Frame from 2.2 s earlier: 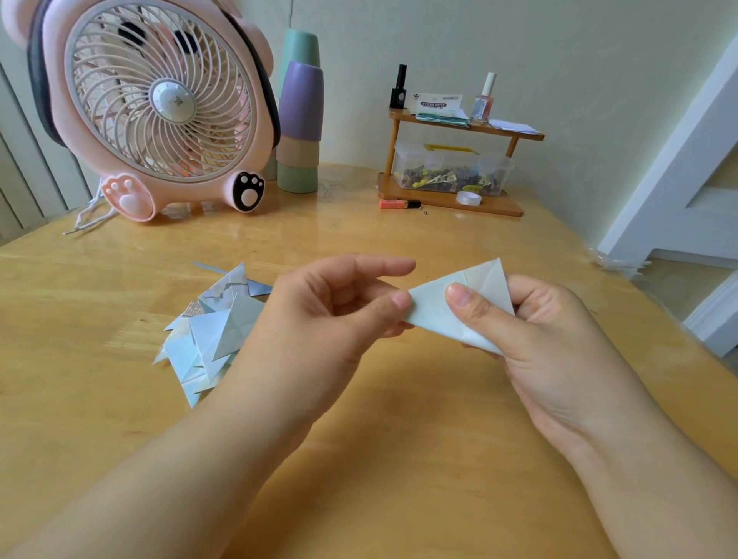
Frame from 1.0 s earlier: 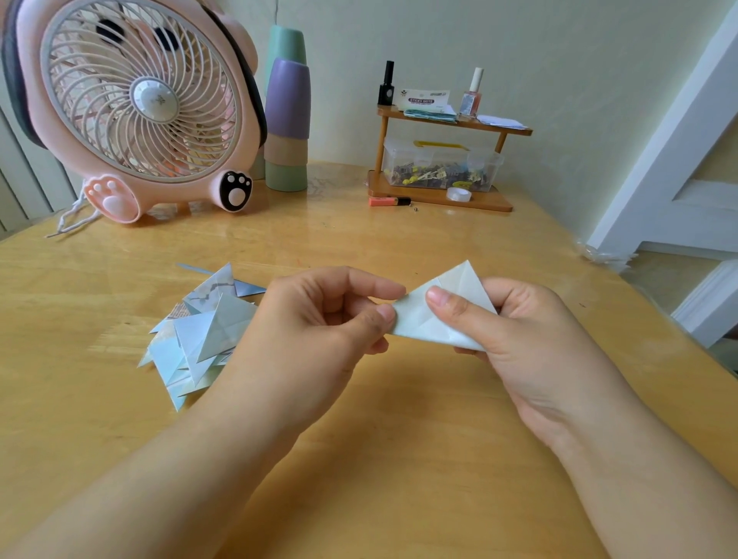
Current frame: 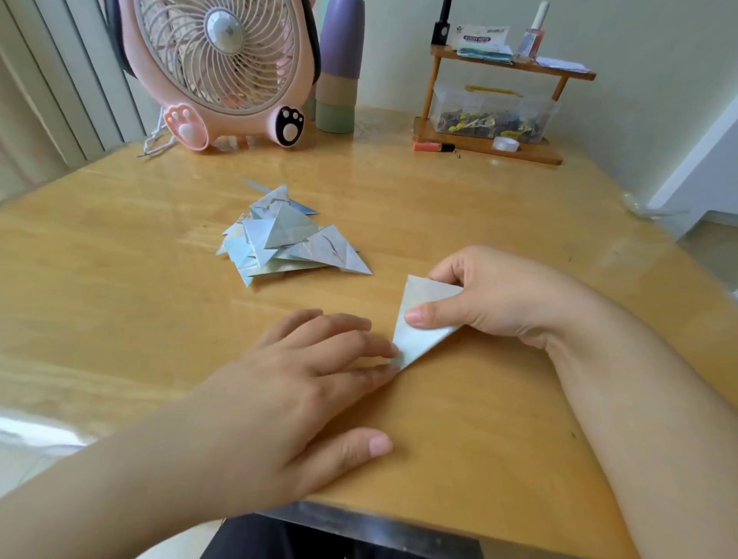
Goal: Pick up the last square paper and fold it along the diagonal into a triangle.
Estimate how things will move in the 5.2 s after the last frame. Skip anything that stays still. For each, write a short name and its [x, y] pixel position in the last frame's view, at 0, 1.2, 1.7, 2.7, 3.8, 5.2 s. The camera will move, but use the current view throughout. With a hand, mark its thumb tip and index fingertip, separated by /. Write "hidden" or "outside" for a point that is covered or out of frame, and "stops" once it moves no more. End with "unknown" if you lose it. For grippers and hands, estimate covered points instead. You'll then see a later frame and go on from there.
pale blue folded paper: [422, 320] [416, 334] [415, 332] [421, 329] [418, 329] [425, 331]
left hand: [390, 426]/[391, 375] [396, 423]/[376, 395] [398, 430]/[395, 380] [396, 426]/[382, 391] [400, 429]/[375, 400] [404, 422]/[389, 384]
right hand: [395, 321]/[413, 322] [401, 319]/[427, 330] [401, 321]/[425, 330] [412, 328]/[416, 314] [415, 347]/[420, 360] [452, 347]/[447, 332]

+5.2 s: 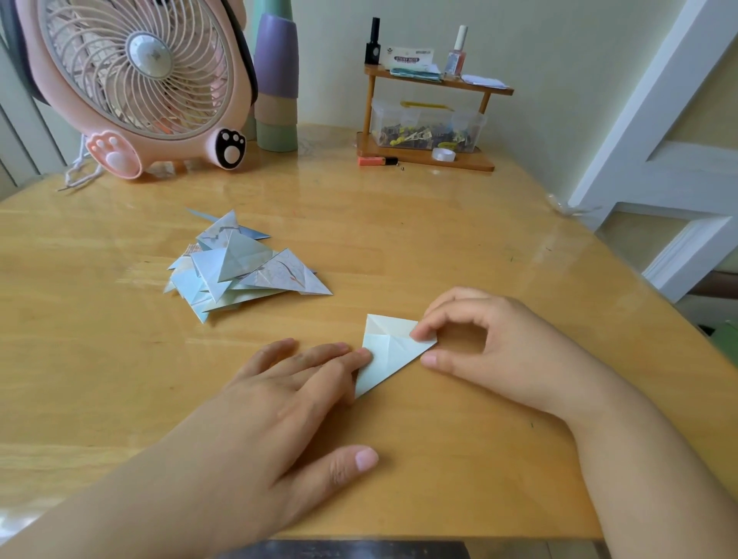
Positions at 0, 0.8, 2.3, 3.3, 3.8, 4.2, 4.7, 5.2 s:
pale blue folded paper: [390, 347] [398, 334] [393, 335] [377, 334] [387, 334] [391, 335] [396, 329] [382, 328]
left hand: [379, 441]/[361, 404] [387, 337]/[401, 324] [391, 325]/[402, 314] [360, 317]/[388, 310] [376, 330]/[385, 317] [379, 331]/[392, 308] [376, 337]/[411, 295] [369, 312]/[385, 307]
right hand: [416, 358]/[410, 344] [409, 344]/[404, 340] [426, 338]/[440, 347] [369, 342]/[377, 354] [400, 341]/[410, 354] [427, 339]/[437, 351] [439, 309]/[425, 301] [406, 354]/[380, 333]

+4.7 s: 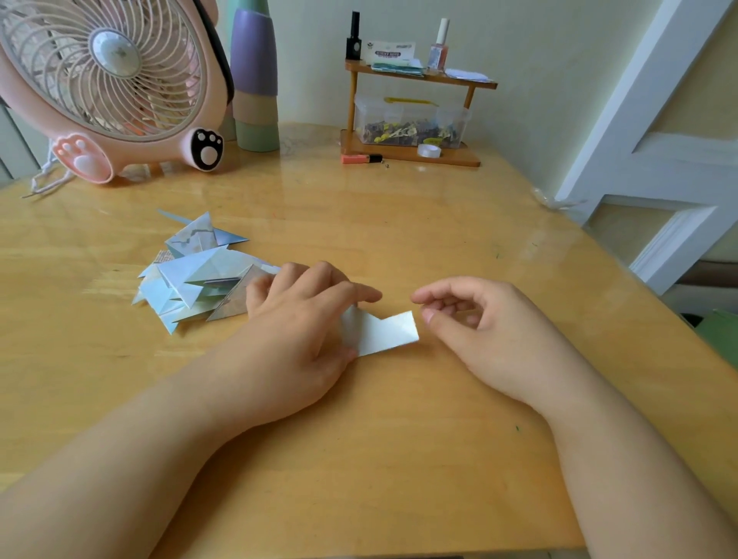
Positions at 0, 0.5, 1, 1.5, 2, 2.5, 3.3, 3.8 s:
pale blue folded paper: [376, 333] [358, 334] [361, 310] [362, 268] [372, 265] [375, 261] [375, 269] [376, 268]
left hand: [355, 342]/[391, 297] [345, 317]/[361, 312] [344, 285]/[351, 286] [362, 306]/[364, 270] [371, 327]/[380, 263] [385, 329]/[392, 266] stops
right hand: [420, 311]/[406, 303] [384, 360]/[356, 339] [385, 361]/[357, 356] [369, 335]/[359, 325] [377, 316]/[385, 309] [382, 308]/[392, 303] [387, 293]/[395, 301] [384, 295]/[392, 303]

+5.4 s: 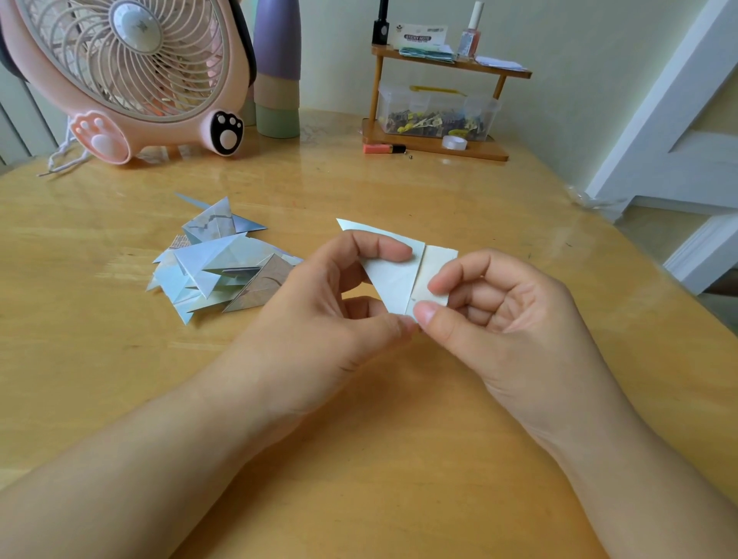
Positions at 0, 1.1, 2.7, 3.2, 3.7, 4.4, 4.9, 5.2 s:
pale blue folded paper: [405, 267] [387, 322] [400, 339] stops
left hand: [424, 332]/[421, 259] [375, 457]/[377, 403] unknown
right hand: [412, 318]/[429, 303] [397, 370]/[403, 326] [410, 370]/[419, 381] [408, 372]/[420, 382] [401, 383]/[413, 387] [409, 383]/[415, 386] [429, 371]/[437, 375] [437, 383]/[402, 373]

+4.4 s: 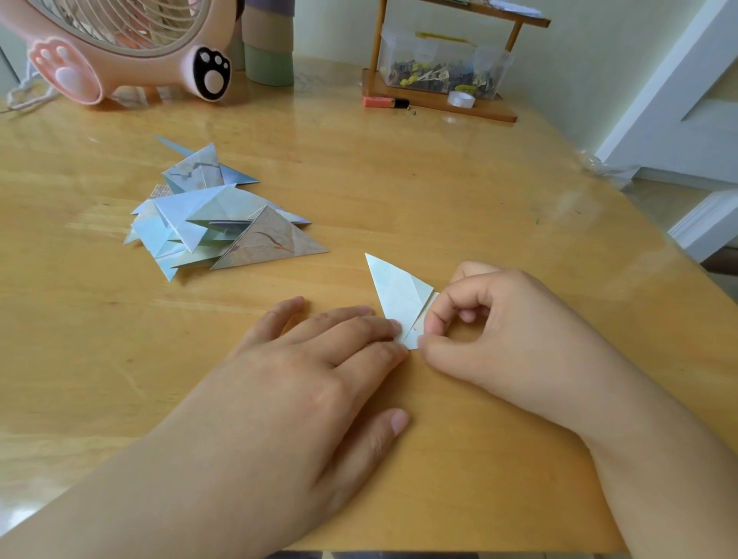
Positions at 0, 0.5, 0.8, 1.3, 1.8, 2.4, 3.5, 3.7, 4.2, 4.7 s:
pale blue folded paper: [404, 301] [408, 304] [408, 302] [413, 313] [415, 313] [416, 303] [383, 311] [386, 321] [396, 341] [232, 212]
left hand: [384, 408]/[387, 365] [394, 412]/[391, 371] [402, 404]/[401, 370] [385, 395]/[388, 376] [385, 401]/[389, 385] [395, 396]/[395, 370] [394, 406]/[393, 382] [396, 399]/[385, 364] [336, 360]/[331, 364] [112, 261]/[122, 248]
right hand: [413, 348]/[419, 351] [434, 336]/[442, 340] [443, 348]/[406, 337] [387, 347]/[387, 347] [429, 323]/[445, 333] [449, 285]/[425, 291] [399, 267]/[387, 268] [404, 293]/[358, 262] [430, 327]/[382, 319] [262, 191]/[234, 180]

